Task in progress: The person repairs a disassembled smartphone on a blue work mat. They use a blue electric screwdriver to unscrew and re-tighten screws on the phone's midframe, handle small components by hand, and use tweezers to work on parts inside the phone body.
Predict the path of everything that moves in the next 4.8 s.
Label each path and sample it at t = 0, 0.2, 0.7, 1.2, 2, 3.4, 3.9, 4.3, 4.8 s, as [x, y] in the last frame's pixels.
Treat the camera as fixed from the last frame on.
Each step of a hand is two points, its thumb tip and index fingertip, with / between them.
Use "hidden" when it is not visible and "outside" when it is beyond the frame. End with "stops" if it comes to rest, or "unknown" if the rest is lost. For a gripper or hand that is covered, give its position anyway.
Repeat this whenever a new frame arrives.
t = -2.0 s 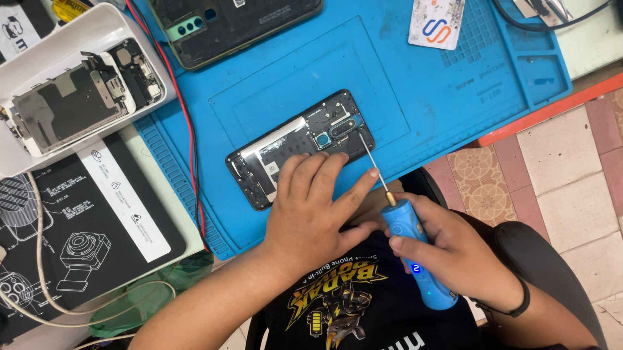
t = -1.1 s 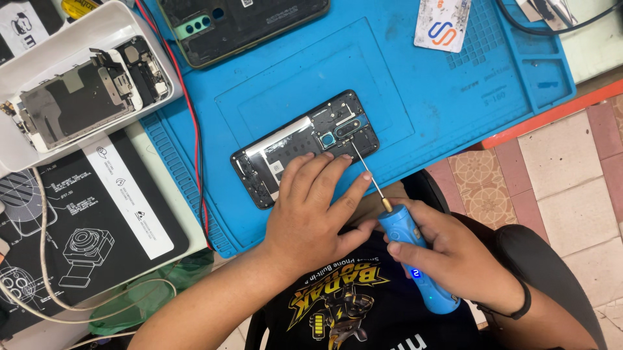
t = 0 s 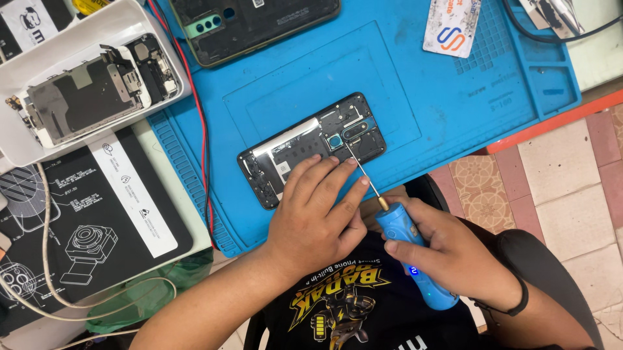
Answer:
blue electric screwdriver: [405, 237] [406, 238] [412, 240] [418, 295] [448, 254] [470, 254] [514, 104] [510, 96] [512, 101]
black smartphone with exposed midframe: [311, 151] [311, 151] [311, 151] [311, 151] [311, 151] [311, 151] [322, 145] [326, 145] [332, 145]
left hand: [356, 214]/[364, 178] [357, 213]/[366, 179] [364, 212]/[372, 182] [339, 308]/[339, 296] [160, 289]/[169, 301] [333, 237]/[308, 199] [331, 182]/[333, 121] [332, 181]/[330, 118] [335, 181]/[331, 130]
right hand: [390, 248]/[377, 208] [393, 250]/[377, 211] [401, 254]/[387, 212] [401, 314]/[401, 301] [425, 247]/[431, 249] [465, 275]/[429, 221] [513, 137]/[491, 91] [520, 119]/[493, 81] [526, 121]/[490, 80]

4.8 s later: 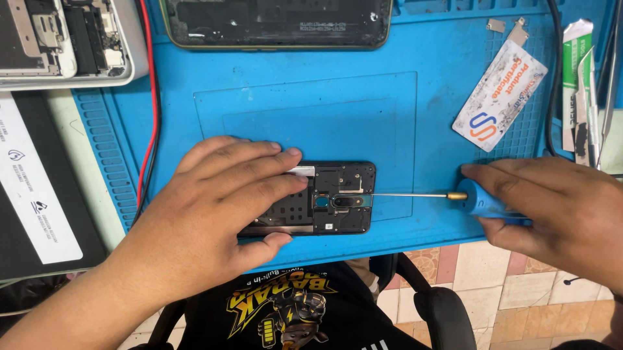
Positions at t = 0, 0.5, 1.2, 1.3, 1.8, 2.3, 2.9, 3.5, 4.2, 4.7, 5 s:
blue electric screwdriver: [484, 201] [472, 201] [456, 197] [455, 196] [460, 187] [477, 230] [480, 218] [473, 214] [455, 220] [452, 226] [453, 230]
left hand: [284, 239]/[298, 185] [286, 239]/[299, 184] [285, 239]/[301, 183] [285, 238]/[302, 183] [285, 238]/[302, 183] [311, 246]/[303, 169] [318, 246]/[305, 168] stops
right hand: [487, 224]/[474, 172] [474, 225]/[460, 171] [459, 220]/[445, 167] [461, 220]/[445, 166] [468, 204]/[447, 158] [471, 249]/[468, 202] [475, 237]/[469, 189] [468, 232]/[464, 185] [452, 240]/[447, 191] [448, 247]/[444, 197] [446, 249]/[445, 203]

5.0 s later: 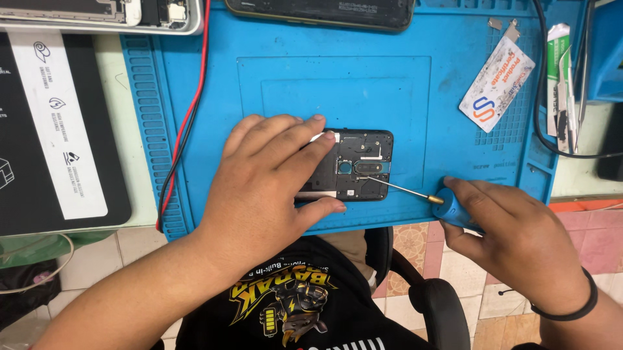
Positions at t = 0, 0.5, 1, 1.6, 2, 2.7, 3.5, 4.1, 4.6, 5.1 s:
blue electric screwdriver: [454, 208] [451, 233] [397, 262] [391, 255] [401, 291] [315, 308] [342, 289] [389, 304] outside outside
black smartphone with exposed midframe: [318, 164] [315, 165] [315, 172] [314, 171] [311, 181] stops
left hand: [339, 211]/[330, 139] [317, 212]/[332, 136] [320, 216]/[358, 196] [328, 217]/[369, 195] [309, 289]/[316, 251] [265, 314]/[262, 309] [9, 255]/[29, 276] [12, 235]/[8, 237] [107, 211]/[95, 208] [221, 229]/[212, 233]
right hand: [446, 228]/[447, 183] [439, 251]/[452, 213] [377, 273]/[393, 237] [374, 267]/[385, 238] [395, 318]/[383, 271] [314, 319]/[323, 318] [318, 296]/[322, 296] [388, 293]/[371, 297] outside outside

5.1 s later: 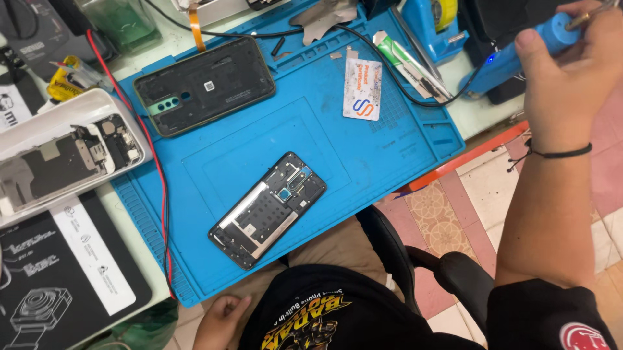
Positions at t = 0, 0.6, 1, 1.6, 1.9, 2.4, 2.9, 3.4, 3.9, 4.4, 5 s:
blue electric screwdriver: [538, 46] [529, 39] [496, 62] stops
slim dark metal screwdriver: hidden hidden hidden outside outside [358, 134] [347, 140] [375, 151] [348, 151] [317, 165] [321, 161]
left hand: [252, 294]/[247, 301] [288, 301]/[277, 291] [288, 287]/[277, 302] [276, 265]/[272, 272] [292, 277]/[285, 275] [287, 240]/[253, 175] [272, 242]/[259, 199] [323, 260]/[306, 208] [328, 258]/[308, 210] [325, 255]/[304, 213] [324, 253]/[300, 215]
right hand: [525, 56]/[558, 29] [513, 50]/[529, 31] [465, 7]/outside outside [382, 13]/[375, 21] [359, 134]/[365, 125] [348, 146]/[354, 135] [382, 151]/[389, 143] [352, 155]/[355, 149] [329, 173]/[342, 157] [338, 180]/[309, 148]

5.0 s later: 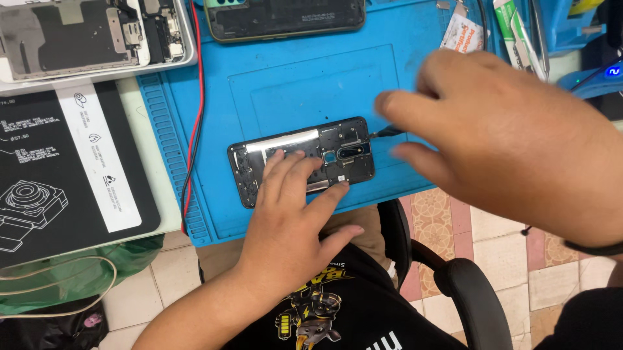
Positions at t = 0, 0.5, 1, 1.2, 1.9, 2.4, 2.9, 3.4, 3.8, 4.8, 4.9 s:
slim dark metal screwdriver: [397, 129] [414, 128] [430, 110] [423, 109] [369, 120] [377, 119] [426, 118] [437, 123] [423, 106] [403, 100] [387, 107]
left hand: [356, 230]/[343, 182] [362, 186]/[346, 137] [358, 179]/[338, 124] [358, 181]/[338, 124] [358, 181]/[337, 125] [359, 180]/[338, 124] [348, 156]/[341, 132] [357, 161]/[346, 112] [354, 175]/[332, 106] [356, 175]/[335, 129] [355, 176]/[333, 130]
right hand: [407, 157]/[389, 109] [406, 151]/[424, 122] [426, 117]/[438, 97] [413, 115]/[424, 99] [378, 112]/[409, 96] [394, 119]/[420, 107] [425, 135]/[431, 110] [424, 134]/[436, 118] [416, 112]/[428, 100] [398, 99]/[411, 77] [393, 107]/[374, 82]

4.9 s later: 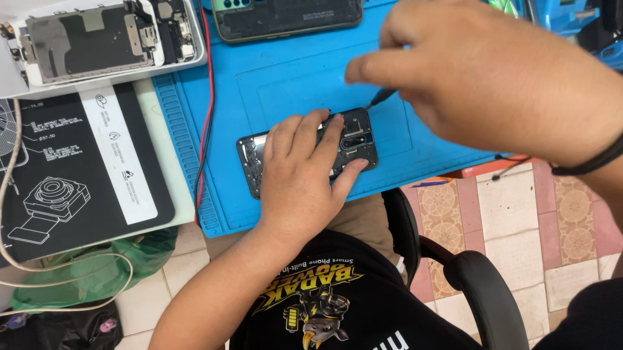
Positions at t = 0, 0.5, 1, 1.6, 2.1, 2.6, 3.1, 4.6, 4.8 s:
slim dark metal screwdriver: [387, 92] [424, 110] [423, 109] [398, 103] [387, 107] [378, 110] hidden [418, 107] [411, 113]
left hand: [360, 165]/[338, 121] [349, 151]/[340, 127] [354, 156]/[327, 108] [354, 168]/[320, 93] [354, 167]/[320, 94] [357, 167]/[301, 84] [356, 167]/[304, 86] [337, 147]/[335, 141] [337, 148]/[333, 140]
right hand: [393, 92]/[374, 70] [430, 123]/[432, 93] [414, 119]/[423, 99] [390, 110]/[400, 97] [384, 112]/[402, 95] [377, 113]/[402, 98] [378, 127]/[375, 107] [429, 115]/[430, 96] [420, 119]/[419, 104]

